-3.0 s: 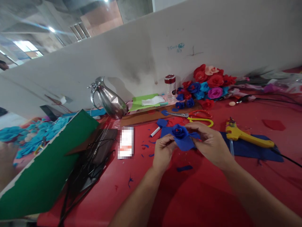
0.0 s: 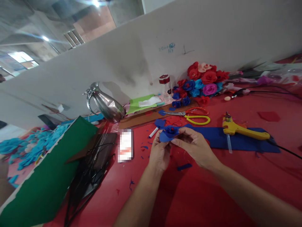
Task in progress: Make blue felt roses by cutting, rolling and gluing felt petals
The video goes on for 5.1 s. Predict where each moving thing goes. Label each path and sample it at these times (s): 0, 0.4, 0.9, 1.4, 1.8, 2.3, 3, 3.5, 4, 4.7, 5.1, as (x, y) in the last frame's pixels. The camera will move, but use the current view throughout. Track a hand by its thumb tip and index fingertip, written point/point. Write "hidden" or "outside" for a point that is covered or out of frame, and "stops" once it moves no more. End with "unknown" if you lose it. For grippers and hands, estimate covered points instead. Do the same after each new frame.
left hand: (173, 137)/(167, 134) (172, 135)/(167, 133) (175, 138)/(169, 136) (173, 137)/(169, 135) (172, 136)/(171, 133) (166, 135)/(169, 128) (173, 138)/(171, 133) (170, 136)/(167, 137) (168, 137)/(166, 139) (173, 137)/(173, 134) (174, 139)/(172, 137)

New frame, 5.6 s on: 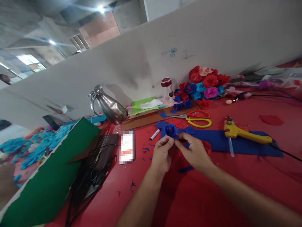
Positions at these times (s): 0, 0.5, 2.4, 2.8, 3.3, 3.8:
blue felt rose: (170, 131) (167, 129) (162, 127) (167, 128) (169, 128) (170, 128)
yellow hot glue gun: (241, 133) (241, 133) (234, 118) (202, 134) stops
left hand: (175, 139)/(172, 138) (173, 136)/(170, 138) (168, 136)/(165, 136) (172, 137)/(168, 136) stops
right hand: (175, 140)/(174, 142) (175, 140)/(173, 143) (219, 123)/(223, 131) (191, 140)/(187, 139) stops

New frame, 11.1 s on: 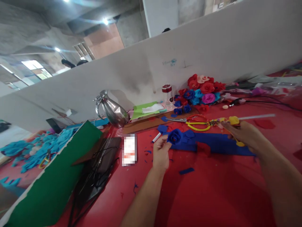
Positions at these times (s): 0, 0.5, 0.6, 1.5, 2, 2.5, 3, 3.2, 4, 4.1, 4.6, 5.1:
blue felt rose: (174, 136) (165, 132) (163, 130) (141, 129) (145, 128) (146, 127) (147, 127) (145, 130) (166, 129) (166, 129) (174, 130) (176, 132)
yellow hot glue gun: (231, 122) (241, 126) stops
blue felt petal: (162, 129) (161, 129) (161, 129) (160, 129) (160, 129) (161, 128) (170, 124) (168, 131) (179, 135) (175, 135) (176, 136) (179, 137)
left hand: (174, 139)/(171, 138) (171, 137)/(167, 136) (170, 137)/(166, 137) (147, 135)/(148, 137) (149, 136)/(149, 137) (149, 135)/(151, 137) (150, 135)/(151, 136) (158, 133)/(157, 135) (168, 135)/(174, 139) (169, 135)/(172, 142) (176, 139)/(179, 146) (177, 141)/(180, 148)

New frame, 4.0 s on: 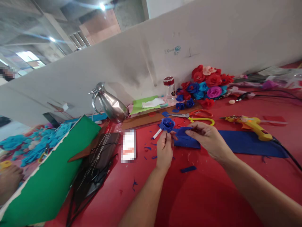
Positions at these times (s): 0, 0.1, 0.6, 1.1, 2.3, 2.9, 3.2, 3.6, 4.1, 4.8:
blue felt rose: (168, 125) (167, 125) (176, 127) (179, 128) (173, 131) (173, 129) (172, 129) (172, 131) (177, 134) (180, 131)
left hand: (170, 131)/(175, 136) (170, 132)/(174, 139) (178, 136)/(181, 143) (179, 138)/(182, 146) (174, 137)/(177, 138) (177, 138)/(180, 143) (177, 138)/(181, 142) (177, 139)/(181, 141) (176, 142)/(182, 146) (177, 136)/(176, 136)
right hand: (184, 132)/(185, 132) (182, 136)/(184, 135) (181, 135)/(186, 137) (185, 135)/(189, 139) (180, 141)/(174, 134) (182, 134)/(179, 137) (180, 134)/(179, 136) (180, 138)/(175, 137) (176, 139)/(174, 138) (179, 136)/(179, 139)

